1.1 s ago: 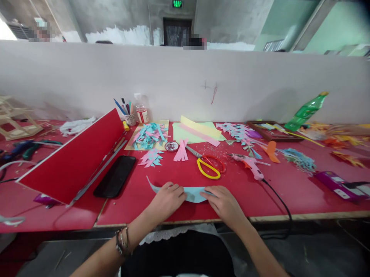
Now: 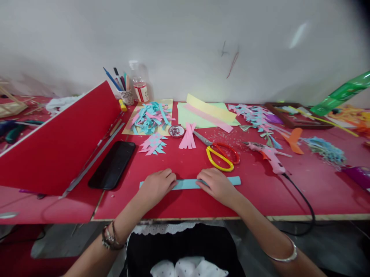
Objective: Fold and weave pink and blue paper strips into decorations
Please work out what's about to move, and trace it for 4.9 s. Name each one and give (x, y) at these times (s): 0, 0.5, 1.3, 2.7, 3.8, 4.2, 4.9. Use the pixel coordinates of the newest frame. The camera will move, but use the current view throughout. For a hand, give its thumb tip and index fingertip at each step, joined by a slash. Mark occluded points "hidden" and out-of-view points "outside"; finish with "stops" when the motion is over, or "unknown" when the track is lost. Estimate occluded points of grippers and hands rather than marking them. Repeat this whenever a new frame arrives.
light blue paper strip: (190, 184) (190, 184) (188, 184) (191, 184) (196, 183) (191, 180) (185, 161)
left hand: (175, 182)/(171, 183) (175, 181)/(170, 181) (154, 180)/(157, 179) (150, 218)/(152, 188) (169, 185)/(169, 175) (167, 178)/(169, 178) (186, 149)/(182, 156)
right hand: (197, 182)/(200, 183) (197, 181)/(199, 182) (197, 180)/(200, 181) (198, 181)/(201, 181) (215, 188)/(210, 175) (195, 183)/(190, 172) (184, 159)/(184, 159)

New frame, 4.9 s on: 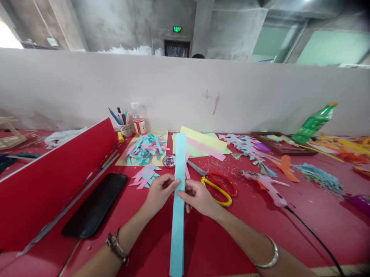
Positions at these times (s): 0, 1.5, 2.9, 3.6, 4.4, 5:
light blue paper strip: (179, 196) (176, 202) (185, 203) (180, 207) (182, 201) (192, 183)
left hand: (180, 182)/(176, 190) (165, 170)/(160, 186) (181, 184)/(179, 191) (182, 191)/(180, 198) (183, 190)/(183, 196) (175, 190)/(177, 194)
right hand: (178, 193)/(178, 194) (180, 220)/(186, 227) (184, 182)/(185, 190) (188, 178)/(197, 190) (184, 183)/(192, 190) (195, 172)/(200, 180)

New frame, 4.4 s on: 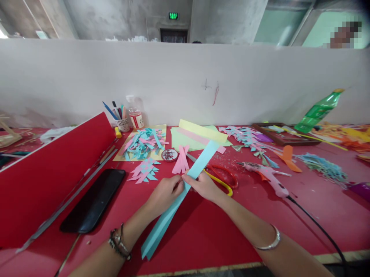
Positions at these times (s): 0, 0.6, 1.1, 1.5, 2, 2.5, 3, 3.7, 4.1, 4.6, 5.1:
light blue paper strip: (181, 194) (191, 175) (208, 158) (194, 161) (188, 221) (189, 219) (191, 220) stops
left hand: (182, 183)/(182, 190) (174, 183)/(176, 188) (162, 168)/(163, 171) (141, 152)/(141, 159) (177, 172)/(172, 182) (180, 176)/(177, 185) (182, 178)/(178, 187) (186, 181)/(181, 188) (187, 182)/(182, 194) (183, 177)/(179, 189) (186, 182)/(180, 192)
right hand: (183, 176)/(191, 183) (193, 164)/(200, 172) (213, 151)/(214, 160) (201, 170)/(196, 174) (181, 185)/(177, 194) (183, 175)/(183, 186) (184, 175)/(185, 184) (186, 172)/(192, 183) (188, 168)/(193, 180) (185, 171)/(181, 186) (187, 169)/(188, 181)

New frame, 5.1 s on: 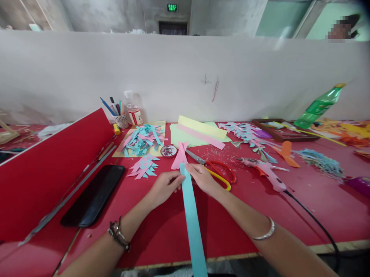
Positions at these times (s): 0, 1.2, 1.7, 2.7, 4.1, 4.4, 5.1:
light blue paper strip: (191, 214) (192, 208) (189, 206) (186, 202) (183, 201) (182, 201) (184, 204)
left hand: (184, 177)/(178, 187) (184, 177)/(178, 187) (181, 173)/(177, 183) (184, 176)/(177, 187) (183, 173)/(182, 186) (184, 173)/(186, 186) (178, 169)/(174, 181)
right hand: (186, 164)/(187, 176) (185, 165)/(190, 176) (184, 166)/(188, 178) (184, 167)/(192, 179) (183, 166)/(186, 179) (184, 165)/(185, 177) (181, 171)/(182, 182)

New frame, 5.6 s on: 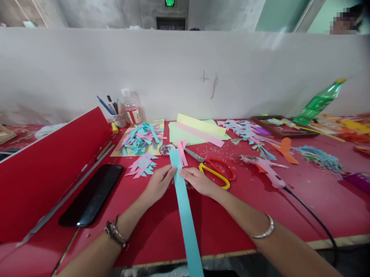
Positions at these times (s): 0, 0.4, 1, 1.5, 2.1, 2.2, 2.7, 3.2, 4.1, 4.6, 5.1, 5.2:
light blue paper strip: (184, 205) (187, 209) (188, 213) (193, 200) (196, 197) (194, 197) (173, 229) (166, 219) (173, 220) stops
left hand: (177, 169)/(173, 181) (183, 176)/(177, 188) (187, 182)/(179, 194) (183, 175)/(178, 188) (179, 170)/(174, 184) (179, 170)/(176, 183) (191, 189)/(181, 196) (179, 223)/(182, 209) (175, 219)/(170, 218) (146, 222)/(142, 220) (119, 224)/(131, 213) (128, 231)/(148, 217)
right hand: (179, 171)/(179, 184) (182, 166)/(188, 179) (187, 159)/(196, 174) (183, 164)/(187, 174) (179, 168)/(180, 180) (179, 168)/(180, 179) (200, 195)/(186, 182) (204, 207)/(200, 206) (193, 216)/(198, 218) stops

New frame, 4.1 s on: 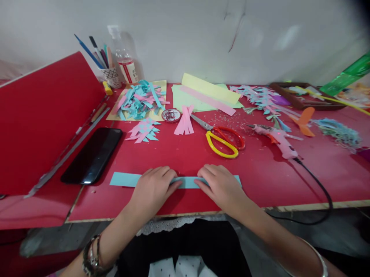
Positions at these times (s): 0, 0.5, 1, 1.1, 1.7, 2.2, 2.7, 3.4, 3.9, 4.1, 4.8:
light blue paper strip: (176, 182) (175, 183) (174, 183) (175, 182) (170, 185) (175, 184) (171, 184) (170, 184) (171, 179) (167, 172) (170, 148)
black smartphone: (93, 155) (93, 155) (93, 155) (93, 155) (93, 155) (93, 155) (93, 155) (100, 154) (88, 148) stops
left hand: (179, 182)/(173, 180) (150, 183)/(145, 181) (122, 184)/(133, 175) (132, 190)/(151, 179) (185, 217)/(187, 187) (170, 217)/(177, 191) (177, 185)/(180, 178) (114, 142)/(101, 127) (165, 162)/(165, 142) (187, 174)/(198, 157) (182, 139)/(181, 142)
right hand: (197, 179)/(201, 181) (198, 177)/(201, 181) (197, 179)/(201, 182) (197, 180)/(200, 181) (195, 185)/(201, 179) (233, 182)/(238, 172) (211, 190)/(204, 177) (206, 190)/(199, 176) (203, 179)/(200, 177) (207, 161)/(204, 166) (191, 139)/(193, 146)

